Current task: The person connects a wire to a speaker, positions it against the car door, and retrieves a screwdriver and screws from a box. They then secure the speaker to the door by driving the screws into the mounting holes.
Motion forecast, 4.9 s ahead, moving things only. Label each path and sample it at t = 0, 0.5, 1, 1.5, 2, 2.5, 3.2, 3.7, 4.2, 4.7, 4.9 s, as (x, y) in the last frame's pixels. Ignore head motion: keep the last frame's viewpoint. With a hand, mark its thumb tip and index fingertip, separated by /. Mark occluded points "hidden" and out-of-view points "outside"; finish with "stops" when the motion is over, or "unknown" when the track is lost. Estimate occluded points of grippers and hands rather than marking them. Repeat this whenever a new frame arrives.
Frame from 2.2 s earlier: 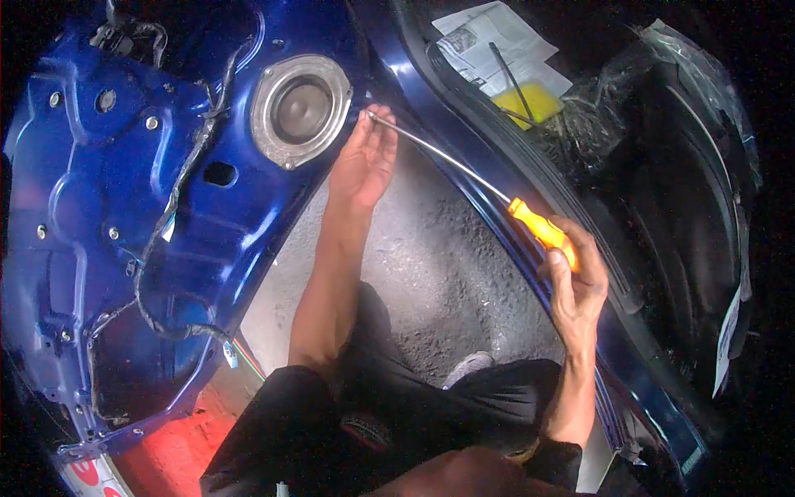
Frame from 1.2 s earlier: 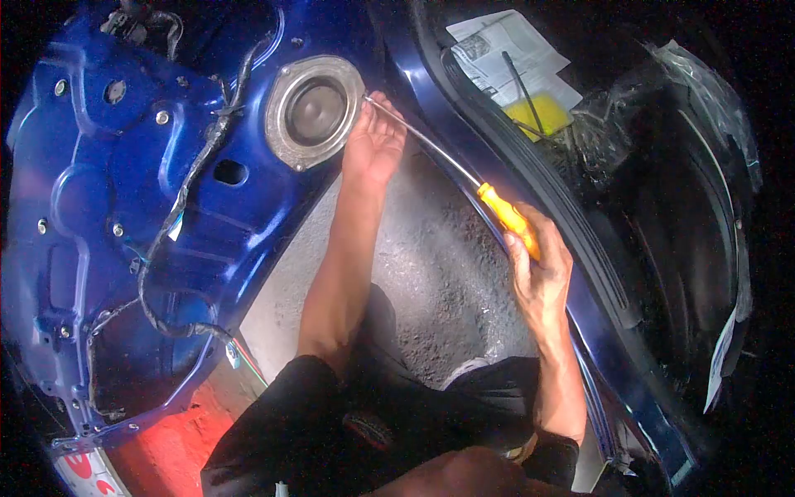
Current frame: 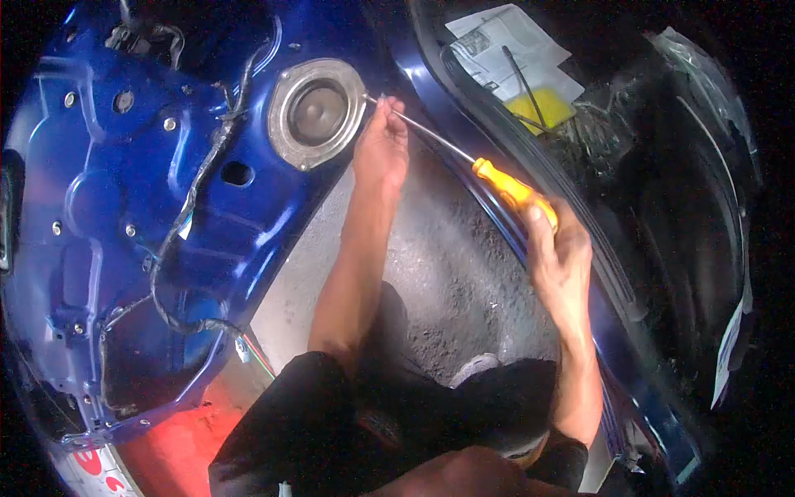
yellow-handled screwdriver: (482, 168) (477, 184) (458, 206) (473, 192) (477, 183) (486, 176) (483, 185) stops
left hand: (379, 103)/(387, 100) (375, 106)/(389, 100) (369, 106)/(379, 100) (361, 96)/(368, 93) (383, 109)/(394, 104) (370, 105)/(377, 104) (363, 97)/(371, 97) stops
right hand: (526, 213)/(534, 202) (517, 219)/(509, 229) (481, 237)/(479, 229) (496, 235)/(509, 213) (518, 225)/(526, 207) (515, 218)/(526, 197) (504, 218)/(511, 203) (509, 220)/(517, 203) (506, 221)/(509, 212) stops

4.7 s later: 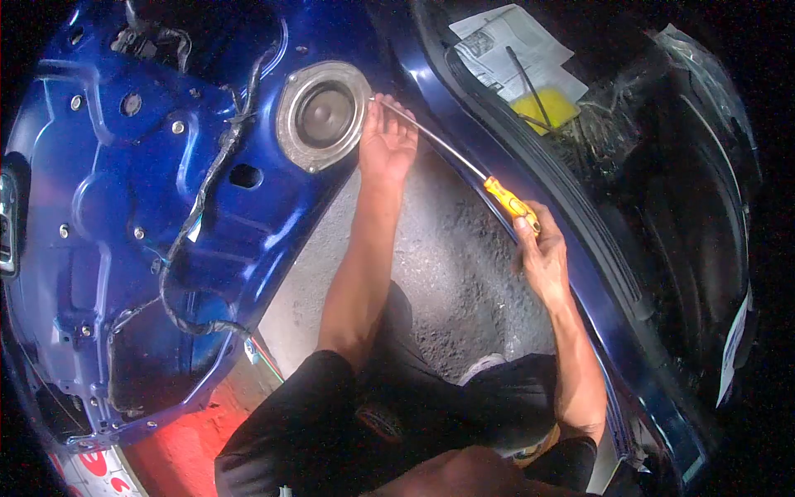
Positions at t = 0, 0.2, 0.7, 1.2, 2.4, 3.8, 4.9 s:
right hand: (518, 218)/(518, 209) (517, 218)/(517, 210) (514, 218)/(500, 221) (511, 217)/(506, 211) (505, 223)/(516, 221) (506, 223)/(522, 213) (508, 239)/(532, 208)

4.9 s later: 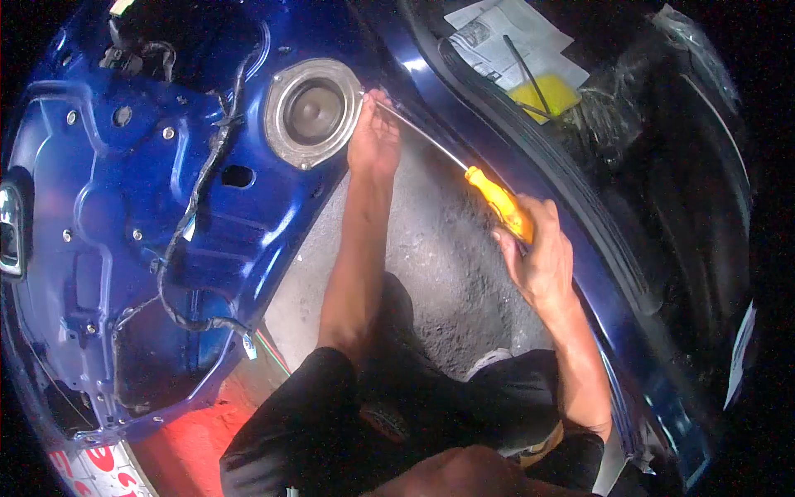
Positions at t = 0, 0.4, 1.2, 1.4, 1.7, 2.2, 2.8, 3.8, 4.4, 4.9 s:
yellow-handled screwdriver: (473, 175) (481, 174) (478, 171) (477, 170) (482, 168) (474, 171) (476, 175) (476, 171) (482, 154) (470, 110)
right hand: (502, 231)/(525, 198) (515, 205)/(519, 207) (500, 211)/(522, 201) (499, 213)/(527, 193) (511, 197)/(515, 209) (518, 217)/(527, 197) (508, 220)/(520, 209) (516, 208)/(518, 212) (511, 193)/(531, 179) (503, 156)/(508, 99)

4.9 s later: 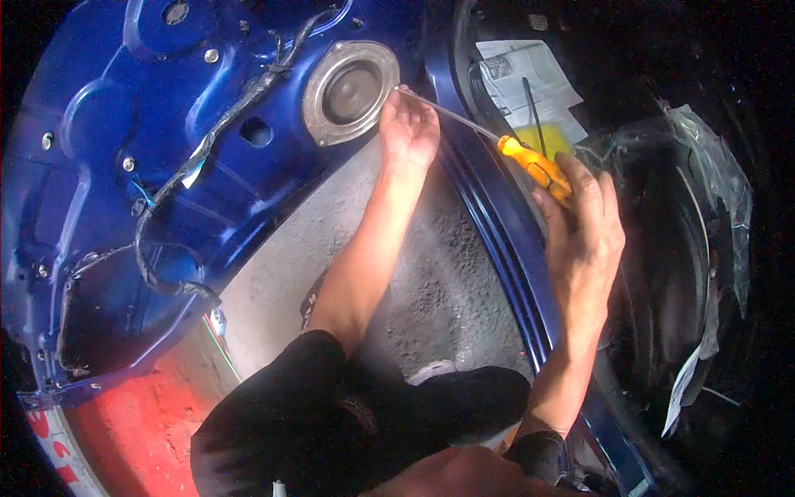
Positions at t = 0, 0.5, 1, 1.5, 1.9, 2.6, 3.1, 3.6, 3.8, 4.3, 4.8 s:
yellow-handled screwdriver: (508, 145) (521, 138) (517, 149) (490, 191) (493, 189) (513, 170) (520, 162) (536, 123) (533, 130) stops
left hand: (393, 91)/(400, 90) (393, 90)/(399, 90) (394, 91)/(398, 91) (404, 101)/(412, 99) (405, 98)/(408, 96) (419, 102)/(428, 100) (416, 98)/(423, 99) (420, 91)/(424, 92) stops
right hand: (540, 196)/(564, 157) (554, 177)/(576, 154) (553, 172)/(568, 171) (508, 237)/(533, 218) (514, 247)/(535, 223) (543, 212)/(559, 200) (558, 205)/(573, 182) (584, 135)/(581, 133) (584, 142)/(578, 153) (578, 155)/(581, 153) (574, 153)/(581, 149)

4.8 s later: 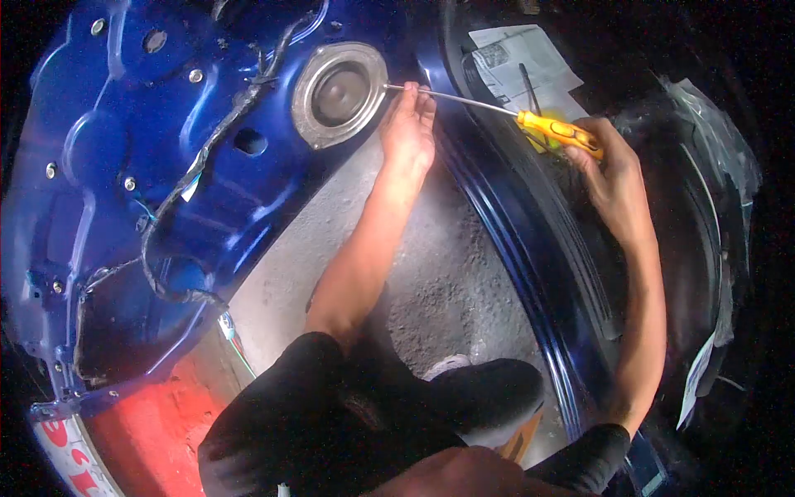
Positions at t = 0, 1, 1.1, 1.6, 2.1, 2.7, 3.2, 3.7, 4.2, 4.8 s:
yellow-handled screwdriver: (527, 119) (517, 135) (516, 135) (509, 144) (510, 140) (510, 156) (506, 148) (506, 148) (488, 200) (434, 251)
left hand: (406, 86)/(412, 85) (411, 89)/(419, 91) (409, 89)/(416, 90) (405, 91)/(413, 93) (407, 91)/(414, 93) (409, 93)/(412, 95) (407, 91)/(410, 93) (407, 92)/(412, 94) (389, 118)/(399, 117) (324, 163)/(325, 146)
right hand: (568, 136)/(576, 131) (558, 163)/(568, 154) (556, 173)/(568, 148) (549, 171)/(557, 158) (546, 157)/(549, 155) (553, 162)/(546, 192) (543, 163)/(545, 161) (529, 179)/(542, 170) (511, 251)/(529, 227) (458, 295)/(470, 261)

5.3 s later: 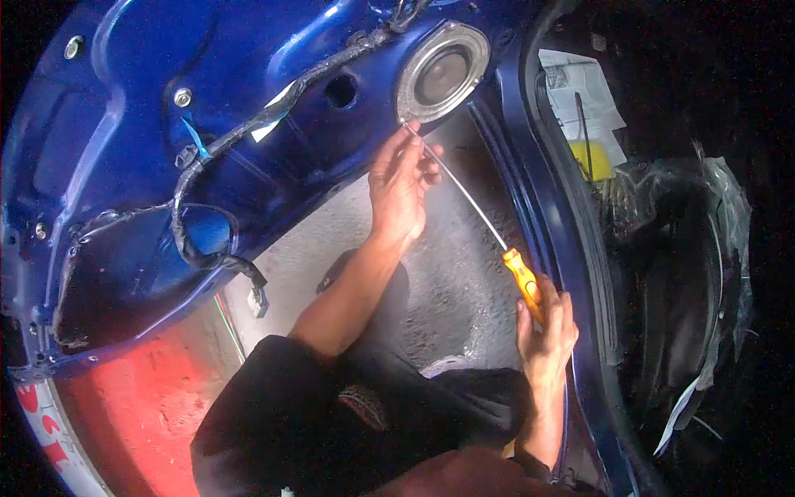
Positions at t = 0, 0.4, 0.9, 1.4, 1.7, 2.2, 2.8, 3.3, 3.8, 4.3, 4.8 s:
yellow-handled screwdriver: (512, 258) (478, 241) (479, 219) (471, 224) (470, 221) (472, 222) (467, 220) (462, 220) (563, 234) (588, 199) (586, 203)
left hand: (415, 141)/(416, 126) (388, 148)/(400, 131) (407, 130)/(425, 127) (381, 118)/(399, 122) (378, 114)/(395, 117) (384, 120)/(401, 123) (382, 119)/(399, 124) (383, 118)/(403, 124) (463, 97)/(471, 87) (472, 54)/(484, 42) (474, 57)/(486, 46)
right hand: (520, 303)/(545, 275) (512, 311)/(521, 298) (535, 319)/(551, 302) (531, 323)/(554, 301) (529, 322)/(552, 306) (517, 311)/(539, 298) (524, 303)/(540, 289) (516, 300)/(531, 291) (568, 291)/(598, 264) (589, 263)/(626, 238) (588, 265)/(623, 242)

